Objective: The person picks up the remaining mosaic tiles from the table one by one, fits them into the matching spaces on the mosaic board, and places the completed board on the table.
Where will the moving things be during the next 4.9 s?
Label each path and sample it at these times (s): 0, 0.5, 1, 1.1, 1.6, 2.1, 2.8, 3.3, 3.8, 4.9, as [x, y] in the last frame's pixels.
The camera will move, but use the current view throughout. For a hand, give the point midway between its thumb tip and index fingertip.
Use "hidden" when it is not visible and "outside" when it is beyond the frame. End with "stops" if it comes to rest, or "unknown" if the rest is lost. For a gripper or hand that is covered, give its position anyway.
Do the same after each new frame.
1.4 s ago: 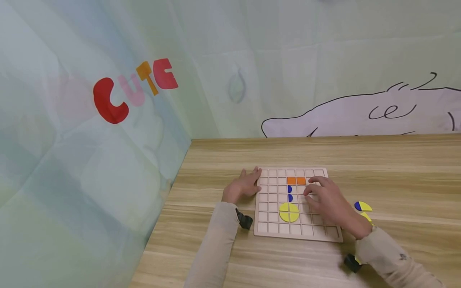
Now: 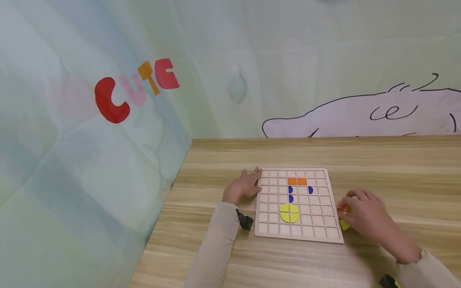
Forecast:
yellow quarter-circle tile: [344, 225] [345, 224] [345, 224] [345, 224] [345, 225] [341, 220] [318, 221] stops
right hand: [329, 213] [331, 222] [332, 224] [333, 224] [336, 226] [333, 219] [310, 217] [307, 217] [312, 219] [350, 208]

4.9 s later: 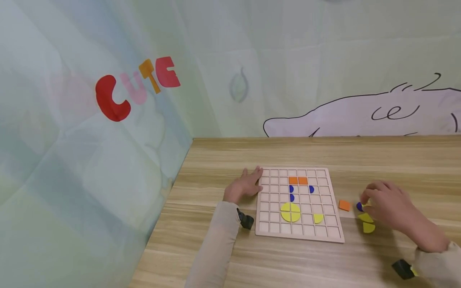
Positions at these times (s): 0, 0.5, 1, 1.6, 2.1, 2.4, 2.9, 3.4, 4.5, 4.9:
yellow quarter-circle tile: [366, 206] [366, 206] [366, 205] [353, 205] [351, 204] [352, 204] [352, 206] [347, 201] [317, 209] [316, 209]
right hand: [351, 208] [355, 208] [354, 207] [353, 207] [339, 206] [340, 206] [341, 209] [339, 202] [309, 207] [308, 207]

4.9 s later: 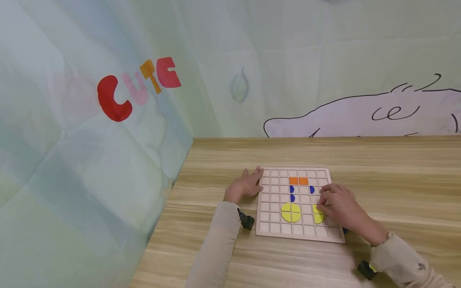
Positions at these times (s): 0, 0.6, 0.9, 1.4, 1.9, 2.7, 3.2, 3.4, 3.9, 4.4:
yellow quarter-circle tile: [366, 218] [366, 218] [366, 218] [364, 218] [362, 217] [358, 216] [356, 215] [355, 214] [351, 209] [335, 208]
right hand: [309, 207] [329, 198] [346, 208] [354, 217] [352, 217] [350, 218] [347, 217] [346, 216] [341, 211] [327, 209]

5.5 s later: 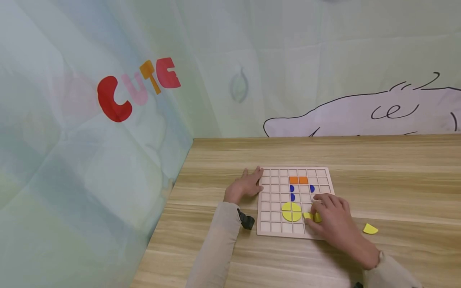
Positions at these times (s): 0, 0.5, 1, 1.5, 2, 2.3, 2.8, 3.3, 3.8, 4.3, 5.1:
yellow quarter-circle tile: [370, 229] [370, 229] [370, 229] [370, 229] [370, 229] [369, 228] [368, 228] [369, 228] [369, 229] [365, 227] [342, 205]
right hand: [300, 218] [301, 218] [300, 217] [301, 218] [312, 214] [333, 214] [355, 226] [357, 229] [356, 229] [353, 225] [331, 204]

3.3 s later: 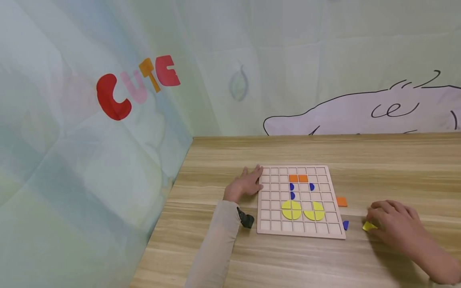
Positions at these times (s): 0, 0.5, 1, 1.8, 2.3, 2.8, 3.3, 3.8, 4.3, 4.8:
yellow quarter-circle tile: [369, 226] [368, 227] [365, 225] [342, 204] [322, 200] [311, 204] stops
right hand: [356, 227] [355, 228] [353, 224] [331, 202] [311, 199] [300, 202] [296, 204] [294, 203] [295, 204] [299, 201]

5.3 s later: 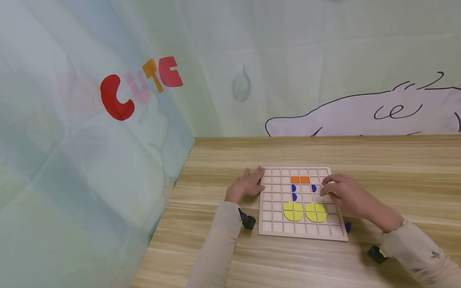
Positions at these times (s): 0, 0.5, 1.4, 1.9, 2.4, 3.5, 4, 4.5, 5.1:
blue semicircle tile: [348, 227] [348, 227] hidden hidden [349, 229] [351, 229] [348, 216] [336, 198] [318, 194]
right hand: [315, 195] [335, 216] [338, 227] [339, 227] [339, 225] [341, 225] [338, 217] [325, 200] [309, 196]

